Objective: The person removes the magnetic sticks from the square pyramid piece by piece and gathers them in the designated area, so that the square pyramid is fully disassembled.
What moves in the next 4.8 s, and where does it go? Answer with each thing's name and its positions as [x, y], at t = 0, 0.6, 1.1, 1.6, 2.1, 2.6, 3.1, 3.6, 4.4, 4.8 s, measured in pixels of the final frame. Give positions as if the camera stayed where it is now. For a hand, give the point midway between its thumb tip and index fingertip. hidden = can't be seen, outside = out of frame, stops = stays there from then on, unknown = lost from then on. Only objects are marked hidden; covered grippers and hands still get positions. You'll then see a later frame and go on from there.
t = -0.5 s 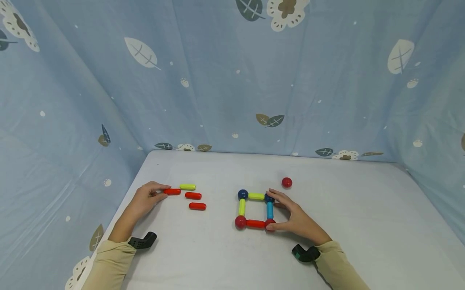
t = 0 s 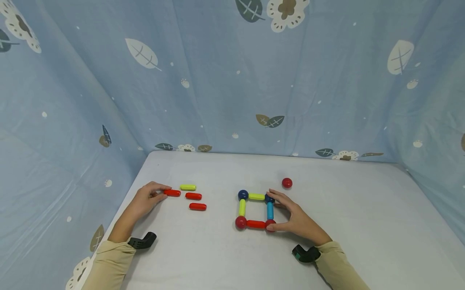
yellow magnetic stick: [256, 197] [256, 197] [256, 198] [256, 201] [255, 209] [256, 213] [257, 213] [256, 210] [256, 205] [241, 198]
yellow magnetic stick: [242, 208] [242, 208] [242, 210] [242, 213] [241, 224] stops
red magnetic stick: [256, 225] [256, 225] [256, 227] [255, 230] [256, 240] [257, 246] stops
light blue magnetic stick: [270, 211] [270, 211] [270, 212] [270, 217] [270, 225] [272, 230] stops
dark blue ball: [243, 195] [243, 195] [242, 197] [242, 200] [241, 207] [243, 212] stops
dark blue ball: [270, 198] [270, 198] [269, 199] [269, 203] [269, 209] [271, 214] stops
red ball: [241, 222] [241, 222] [241, 225] [239, 229] [240, 239] [241, 245] stops
red ball: [270, 225] [270, 225] [271, 227] [271, 232] [272, 241] [273, 247] stops
left hand: [164, 194] [165, 192] [174, 186] [233, 199] [250, 211] [253, 218] [254, 217] [253, 214] [253, 210] [237, 202]

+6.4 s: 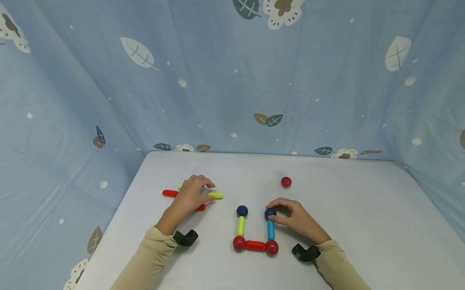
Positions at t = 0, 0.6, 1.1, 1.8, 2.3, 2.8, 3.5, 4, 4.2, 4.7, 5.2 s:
yellow magnetic stick: [240, 226] [240, 226] [241, 218] [244, 214] [255, 215] [255, 218] stops
red magnetic stick: [255, 246] [255, 246] [247, 242] [239, 237] [237, 233] [239, 239] stops
light blue magnetic stick: [271, 230] [271, 230] [266, 233] [260, 243] [251, 251] [256, 256] stops
dark blue ball: [242, 211] [242, 211] [246, 206] [256, 207] [270, 214] [269, 216] [269, 217] [272, 213] [274, 210] [299, 189] [297, 191]
dark blue ball: [270, 214] [270, 214] [269, 218] [272, 233] [268, 252] [272, 257] stops
red ball: [239, 243] [239, 243] [233, 235] [231, 219] [240, 215] [241, 218] stops
red ball: [272, 247] [272, 247] [261, 250] [247, 252] [235, 248] [238, 256] stops
left hand: [213, 196] [239, 234] [236, 227] [236, 224] [244, 218] [248, 225] stops
right hand: [266, 215] [266, 215] [267, 218] [267, 218] [266, 216] [266, 219] [266, 219] [269, 216] [272, 211] [297, 190] [296, 192]

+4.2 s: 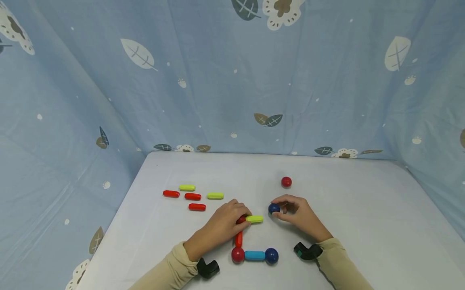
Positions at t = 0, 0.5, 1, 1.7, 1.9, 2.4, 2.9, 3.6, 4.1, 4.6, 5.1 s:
yellow magnetic stick: [254, 219] [254, 219] [254, 219] [255, 215] [252, 211] [249, 212] [248, 217] [248, 222] [248, 222] [236, 213] [225, 203]
red magnetic stick: [239, 238] [239, 238] [239, 238] [240, 236] [241, 234] [249, 235] [253, 238] stops
dark blue ball: [274, 209] [299, 189] stops
dark blue ball: [271, 255] [271, 255] [271, 255] [271, 255] [272, 256] [271, 268] [273, 274] stops
red ball: [241, 220] [241, 220] [241, 220] [241, 218] [243, 216] [257, 221] [261, 224] stops
left hand: [249, 223] [250, 223] [250, 223] [251, 220] [251, 216] [251, 217] [250, 222] [249, 227] [249, 227] [237, 218] [225, 207]
right hand: [273, 210] [297, 189] [296, 192] [300, 186] [302, 186] [272, 210] [260, 225] stops

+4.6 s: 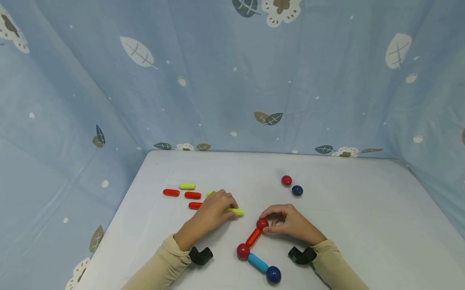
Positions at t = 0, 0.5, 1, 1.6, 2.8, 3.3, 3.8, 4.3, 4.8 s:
yellow magnetic stick: [235, 212] [225, 202] stops
red ball: [262, 224] [262, 224] [262, 223] [262, 223] [262, 222] [266, 217] [275, 207] [312, 188] [310, 193]
left hand: [237, 217] [225, 206] [225, 206] [246, 228] [250, 241] [248, 247] stops
right hand: [261, 226] [261, 226] [261, 226] [261, 226] [261, 225] [264, 220] [276, 208] [313, 189] [312, 192]

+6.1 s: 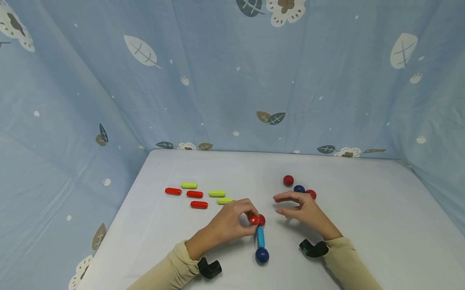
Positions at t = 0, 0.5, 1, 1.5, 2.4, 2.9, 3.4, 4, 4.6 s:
red magnetic stick: [254, 219] [251, 219] [250, 222] [250, 222] [231, 212] stops
light blue magnetic stick: [261, 237] [262, 235] [260, 237] [260, 237] [262, 236] [262, 236] [258, 236] [253, 231] [253, 235]
dark blue ball: [262, 255] [258, 253] [256, 255] [256, 255] [257, 253] [257, 253] [250, 250] [242, 235] [241, 238]
left hand: [256, 225] [252, 223] [251, 226] [251, 227] [231, 215] [232, 212] [252, 230] [251, 239] [248, 243]
right hand: [276, 206] [263, 220] stops

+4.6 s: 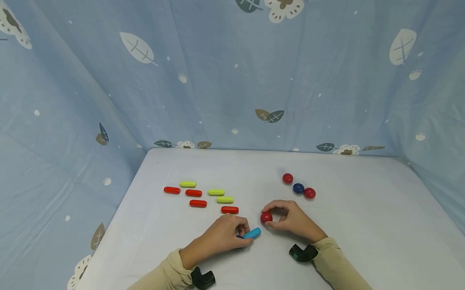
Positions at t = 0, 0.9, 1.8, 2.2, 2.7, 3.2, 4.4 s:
light blue magnetic stick: [252, 234] [252, 234] [252, 234] [252, 230] [246, 224] [245, 230] [206, 216]
dark blue ball: [240, 237] [240, 237] [239, 237] [246, 235] [255, 233] [260, 231] [261, 229]
red ball: [266, 217] [320, 188] [321, 193] stops
left hand: [247, 242] [247, 242] [247, 242] [248, 239] [249, 231] [250, 235] [210, 222]
right hand: [264, 221] [318, 188] [320, 193] [321, 186] [278, 204] [258, 230] [258, 231]

